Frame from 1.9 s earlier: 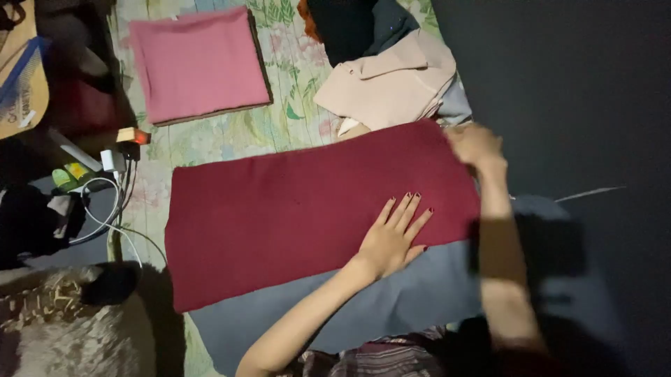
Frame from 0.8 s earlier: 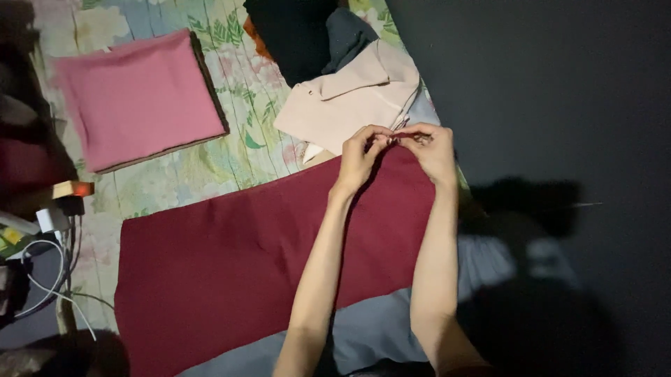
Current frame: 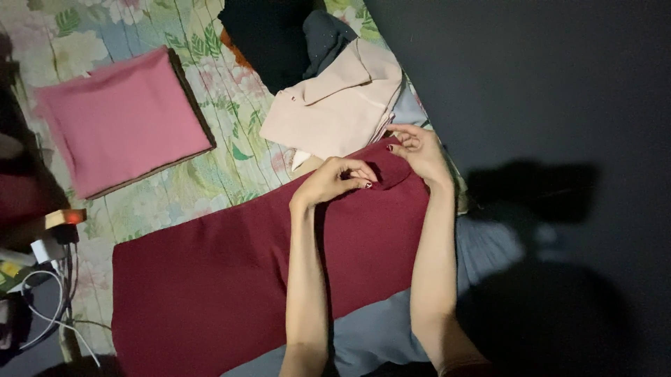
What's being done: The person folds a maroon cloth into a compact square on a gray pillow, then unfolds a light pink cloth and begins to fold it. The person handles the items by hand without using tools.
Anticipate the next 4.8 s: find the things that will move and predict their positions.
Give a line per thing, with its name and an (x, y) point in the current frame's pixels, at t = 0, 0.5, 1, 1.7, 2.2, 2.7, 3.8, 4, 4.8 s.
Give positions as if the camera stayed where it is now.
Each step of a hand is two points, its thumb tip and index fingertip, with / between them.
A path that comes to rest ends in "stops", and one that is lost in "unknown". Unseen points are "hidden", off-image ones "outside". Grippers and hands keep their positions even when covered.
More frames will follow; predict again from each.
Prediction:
maroon cloth: (273, 270) (274, 268) (274, 267) (273, 265) (273, 262) (273, 265) (279, 269) (282, 271) (253, 193)
left hand: (373, 190)/(378, 183) (376, 160)/(376, 156) (381, 166)/(378, 159) (370, 170)/(365, 151) (379, 151)/(371, 141) (380, 156)/(373, 147) (259, 210)/(247, 213) (220, 222)/(207, 228) outside
right hand: (386, 148)/(389, 127) (384, 143)/(392, 110) (385, 154)/(383, 123) (407, 133)/(402, 131) (376, 152)/(386, 126) (388, 143)/(388, 138) (405, 134)/(410, 133) (410, 130)/(417, 131) (510, 32)/(525, 31)

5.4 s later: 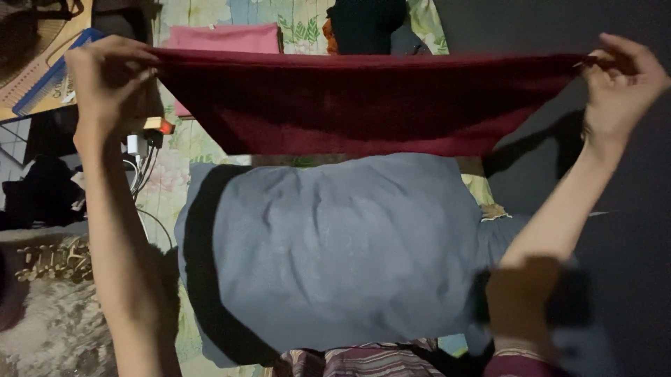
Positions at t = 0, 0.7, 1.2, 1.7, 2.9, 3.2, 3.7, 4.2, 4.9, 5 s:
maroon cloth: (362, 103) (341, 103) (343, 197) (334, 211) stops
left hand: (155, 67)/(159, 58) (81, 86)/(57, 57) (169, 140)/(168, 127) (183, 176)/(187, 203) (285, 207)/(261, 183) (346, 228)/(339, 197) (289, 226)/(279, 199) (239, 209)/(211, 195) (319, 150)/(309, 162) (319, 144)/(307, 155)
right hand: (582, 56)/(598, 39) (642, 73)/(631, 66) (506, 106)/(492, 96) (452, 140)/(461, 159) (392, 196)/(406, 172) (346, 231)/(342, 197) (385, 211)/(385, 185) (444, 170)/(457, 150) (326, 137)/(336, 148) (328, 131)/(336, 141)

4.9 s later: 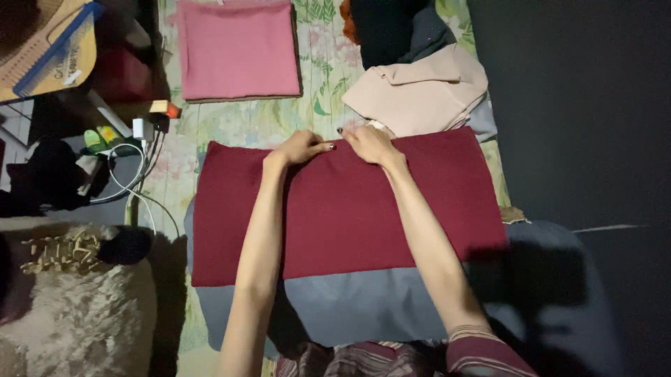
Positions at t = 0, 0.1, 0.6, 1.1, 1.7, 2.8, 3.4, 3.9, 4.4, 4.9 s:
maroon cloth: (344, 206) (343, 205) (342, 205) (347, 212) (350, 214) (346, 212) (312, 217) (310, 213) (308, 210) (376, 212)
left hand: (332, 146)/(320, 157) (332, 140)/(319, 151) (261, 151)/(251, 151) (225, 146)/(217, 144) (227, 141)/(219, 135) (497, 254)/(496, 247) (378, 273)/(360, 248) (401, 274)/(389, 261) (415, 254)/(433, 237) (493, 278)/(497, 259)
right hand: (340, 133)/(350, 144) (343, 127)/(350, 136) (346, 123)/(364, 144) (304, 159)/(306, 143) (450, 157)/(446, 144) (473, 132)/(472, 131) (342, 149)/(348, 153) (386, 128)/(394, 137) (391, 145)/(391, 126) (460, 159)/(461, 143)

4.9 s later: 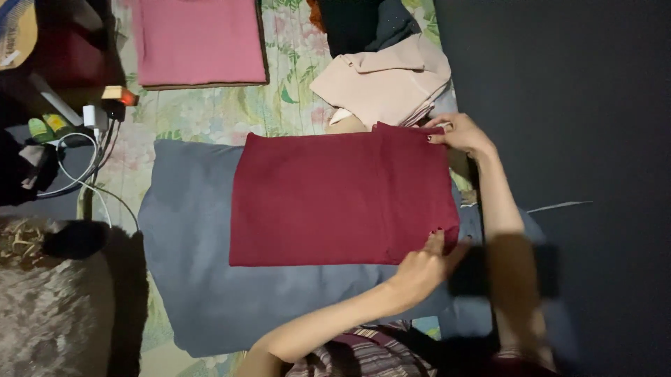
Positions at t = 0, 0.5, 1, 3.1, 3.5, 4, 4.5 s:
maroon cloth: (344, 197) (346, 199) (338, 195) outside (287, 87) (305, 162) (309, 204)
left hand: (453, 253)/(457, 235) (316, 203)/(307, 183) (247, 236)/(238, 242) outside (228, 172)/(247, 158) (222, 274)/(255, 256) (279, 233)/(280, 233)
right hand: (424, 143)/(424, 127) (380, 124)/(380, 118) (284, 152)/(292, 142) unknown

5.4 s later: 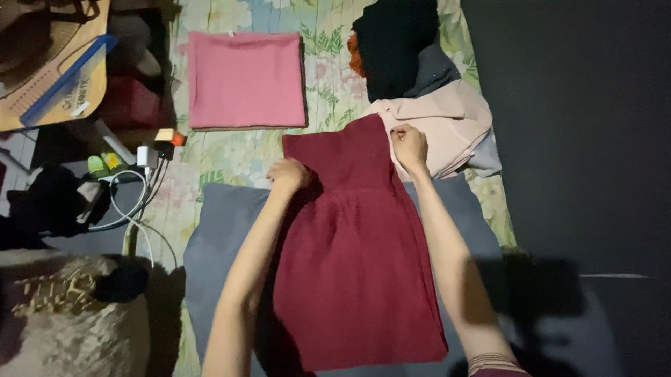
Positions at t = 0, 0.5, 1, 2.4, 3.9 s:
maroon cloth: (351, 241) (350, 236) (356, 170) (357, 270) (361, 270)
left hand: (304, 168)/(284, 166) (297, 122)/(290, 124) (289, 37)/(293, 30) (304, 301)/(304, 287) (301, 310)/(301, 316)
right hand: (393, 133)/(392, 131) (368, 131)/(379, 125) (411, 41)/(415, 23) (422, 287)/(415, 280) (449, 297)/(446, 295)

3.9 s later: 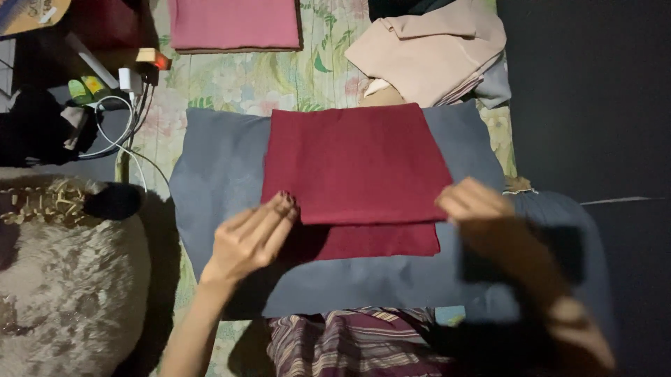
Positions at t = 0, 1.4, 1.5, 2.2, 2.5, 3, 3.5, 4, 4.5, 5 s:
maroon cloth: (351, 178) (351, 187) (351, 187) (351, 187) (351, 187) (357, 191) (372, 167) (348, 191) (348, 178) (352, 183)
left hand: (289, 211)/(289, 218) (314, 240)/(303, 194) (316, 254)/(314, 211) (311, 255)/(328, 234) (294, 255)/(312, 236) (277, 251)/(293, 229) (220, 102)/(211, 91) (269, 126)/(262, 131) (252, 100)/(255, 103) (275, 129)/(266, 143)
right hand: (441, 207)/(439, 204) (390, 243)/(378, 209) (395, 253)/(384, 218) (409, 257)/(389, 237) (418, 259)/(396, 239) (451, 228)/(429, 203) (515, 98)/(513, 122) (412, 124)/(419, 128) (430, 102)/(428, 102) (399, 106)/(402, 105)

